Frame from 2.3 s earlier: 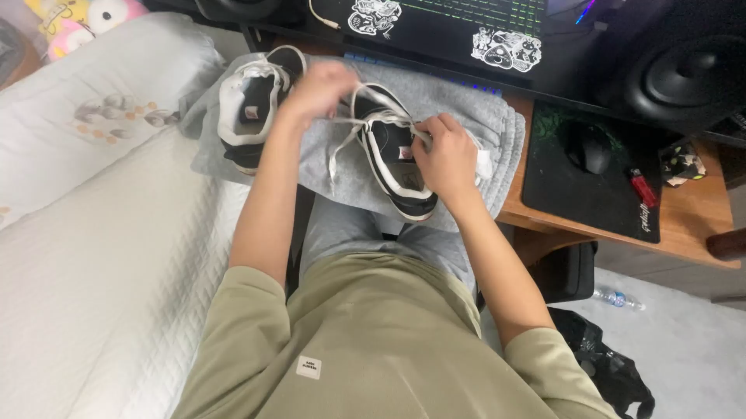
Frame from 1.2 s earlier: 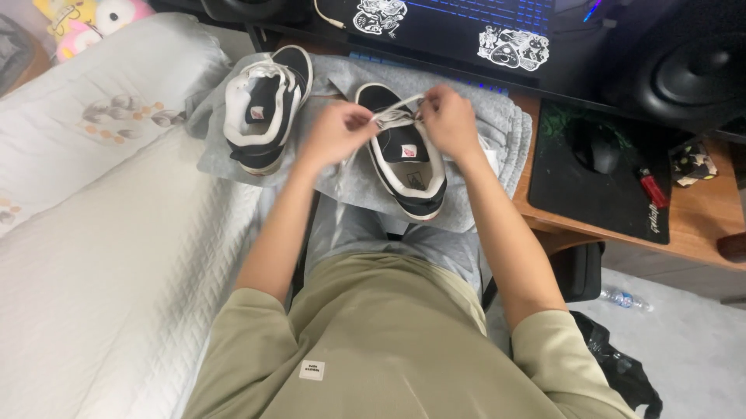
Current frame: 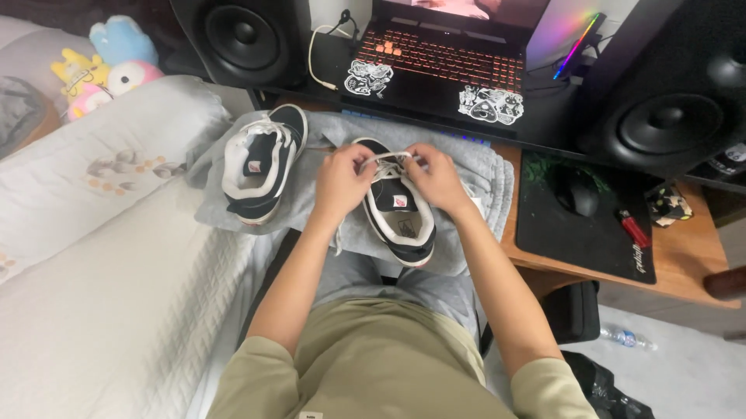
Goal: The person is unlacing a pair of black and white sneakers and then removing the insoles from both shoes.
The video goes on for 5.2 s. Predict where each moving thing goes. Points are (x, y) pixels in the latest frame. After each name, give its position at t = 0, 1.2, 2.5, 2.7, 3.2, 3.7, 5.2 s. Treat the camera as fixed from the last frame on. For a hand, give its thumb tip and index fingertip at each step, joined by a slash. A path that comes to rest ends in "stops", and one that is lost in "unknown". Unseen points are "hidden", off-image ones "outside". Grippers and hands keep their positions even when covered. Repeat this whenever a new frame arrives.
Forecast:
white shoelace: (390, 161) (393, 167) (381, 167) (378, 169) (374, 173) (386, 163) (369, 174)
left hand: (377, 168)/(377, 161) (375, 175)/(369, 171) (378, 161)/(372, 164) (381, 174)/(372, 168) (372, 177)/(368, 173) (368, 178)/(369, 179) (364, 179)/(359, 162)
right hand: (407, 159)/(401, 157) (402, 185)/(422, 145) (386, 177)/(386, 163) (386, 163)/(386, 160) (386, 178)/(380, 169) (409, 149)/(403, 147) (376, 169)/(379, 167)

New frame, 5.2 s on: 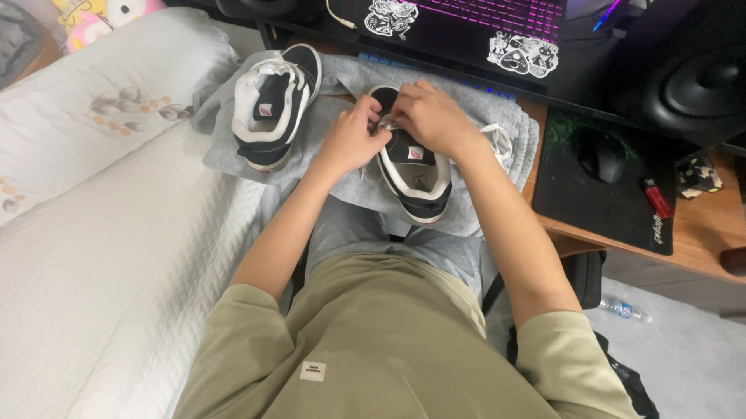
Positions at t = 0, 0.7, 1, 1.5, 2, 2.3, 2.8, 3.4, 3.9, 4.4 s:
white shoelace: (388, 125) (421, 120) (429, 116) (420, 117) (393, 110) (409, 116) (394, 114) (405, 116) (464, 99) (397, 119)
left hand: (384, 130)/(378, 111) (420, 131)/(407, 131) (404, 115)/(406, 121) (413, 123)/(418, 106) (368, 91)/(371, 85) (393, 100)/(403, 90) (373, 88)/(372, 104) (400, 115)/(402, 110) (452, 94)/(471, 83) (389, 119)/(395, 118)
right hand: (396, 121)/(399, 118) (434, 116)/(437, 95) (440, 127)/(452, 123) (431, 133)/(441, 122) (439, 129)/(444, 127) (438, 131)/(441, 127) (440, 131)/(444, 129) (414, 130)/(415, 117) (399, 108)/(391, 105) (405, 102)/(403, 103)

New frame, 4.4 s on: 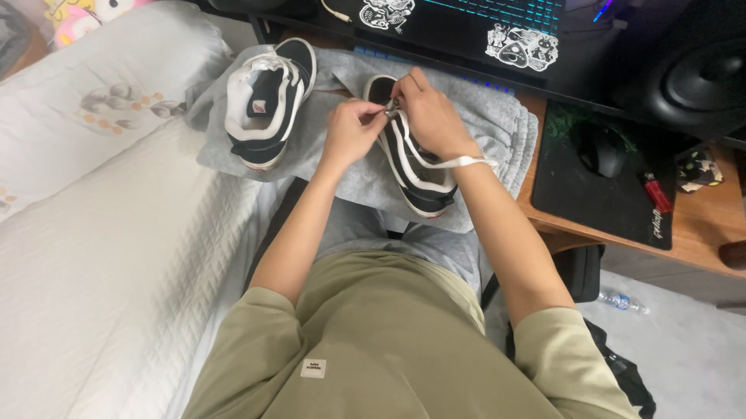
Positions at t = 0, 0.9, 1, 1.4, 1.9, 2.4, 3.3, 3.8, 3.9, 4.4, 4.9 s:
white shoelace: (394, 114) (375, 110) (369, 108) (374, 111) (366, 107) (368, 111) (360, 111) (408, 114) (412, 116) (419, 108) (411, 103)
left hand: (386, 114)/(391, 112) (356, 107)/(357, 108) (348, 97)/(348, 98) (360, 111)/(359, 113) (356, 108)/(356, 113) (369, 123)/(370, 120) (325, 110)/(321, 103) (400, 109)/(399, 101) (406, 115)/(404, 115) (388, 96)/(392, 83) (398, 76)/(399, 80)
right hand: (401, 96)/(400, 97) (387, 143)/(398, 141) (386, 143)/(398, 144) (387, 143)/(399, 144) (381, 147)/(396, 140) (381, 145)/(394, 139) (380, 143)/(399, 143) (419, 112)/(419, 119) (427, 114)/(426, 123) (428, 116)/(433, 96) (432, 135)/(432, 124)

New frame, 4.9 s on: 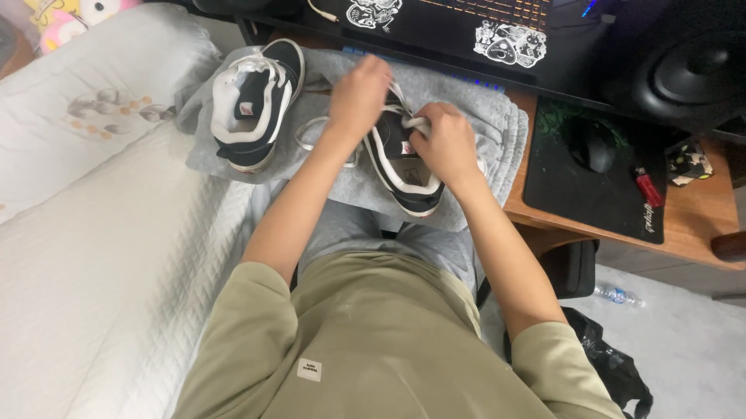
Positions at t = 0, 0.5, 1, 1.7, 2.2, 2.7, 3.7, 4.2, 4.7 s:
white shoelace: (399, 102) (406, 113) (411, 113) (391, 136) (373, 103) (381, 108) (336, 116) (334, 106) (330, 124)
left hand: (385, 76)/(386, 80) (399, 101)/(401, 106) (406, 103)/(408, 106) (403, 105)/(404, 113) (355, 64)/(369, 66) (388, 77)/(384, 89) (318, 10)/(326, 9) (309, 54)/(307, 43) (280, 91)/(310, 86)
right hand: (420, 134)/(419, 124) (417, 136)/(414, 118) (409, 122)/(424, 120) (405, 133)/(409, 112) (416, 132)/(410, 128) (417, 131)/(411, 124) (421, 133)/(412, 125) (388, 115)/(382, 101) (396, 96)/(392, 98)

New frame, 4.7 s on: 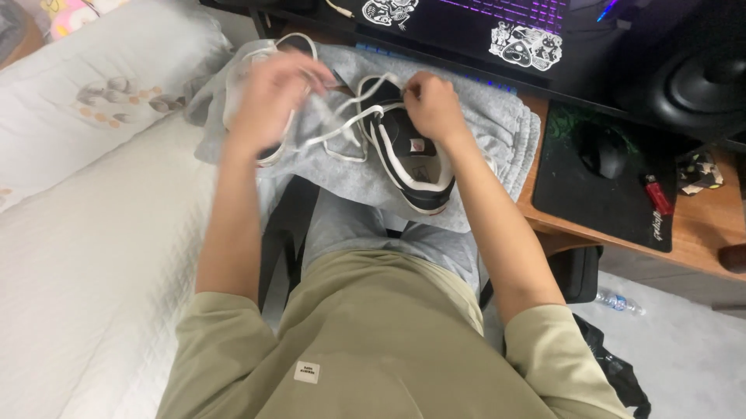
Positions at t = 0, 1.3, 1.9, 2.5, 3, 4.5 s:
black and white sneaker: (407, 145) (413, 149) (410, 147) (409, 149) (412, 147) (408, 130)
white shoelace: (347, 119) (375, 135) (376, 127) (380, 131) (384, 129) (397, 145)
left hand: (299, 83)/(330, 79) (388, 108)/(377, 98) (375, 90)/(371, 108) (389, 115)/(376, 110) (387, 108)/(380, 112) (374, 149)/(374, 141)
right hand: (412, 93)/(407, 95) (413, 127)/(416, 102) (414, 106)/(409, 107) (392, 111)/(386, 107) (392, 99)/(391, 99) (452, 145)/(453, 132)

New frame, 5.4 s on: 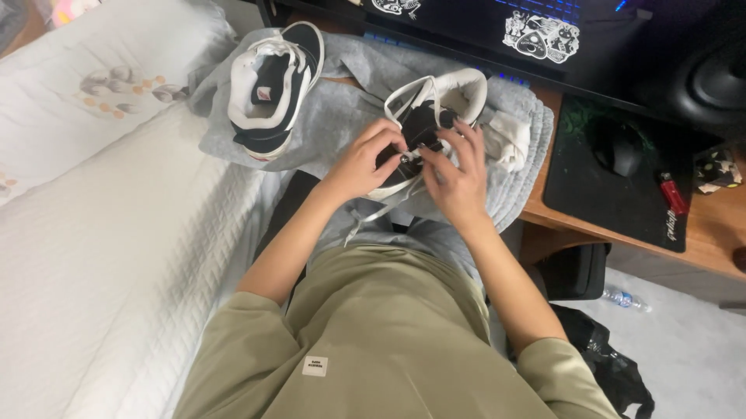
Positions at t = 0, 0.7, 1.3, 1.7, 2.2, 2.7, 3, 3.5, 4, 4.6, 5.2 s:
white shoelace: (410, 154) (416, 152) (415, 151) (412, 119) (416, 123) (409, 146) (422, 152) (424, 154) (416, 158) (415, 160) (419, 155)
left hand: (401, 156)/(403, 150) (408, 160)/(409, 152) (391, 165)/(392, 161) (410, 166)/(412, 161) (423, 165)/(414, 168) (417, 171)/(402, 169) (416, 160)/(407, 168) (423, 172)/(407, 177) (405, 169)/(408, 169) (410, 188)/(394, 176) (404, 169)/(402, 167)
right hand: (427, 157)/(423, 152) (431, 130)/(427, 127) (447, 144)/(427, 138) (423, 157)/(419, 150) (428, 154)/(419, 151) (417, 167)/(410, 151) (422, 163)/(434, 139) (440, 157)/(443, 139) (437, 153)/(443, 137) (434, 156)/(437, 129) (428, 172)/(427, 173)

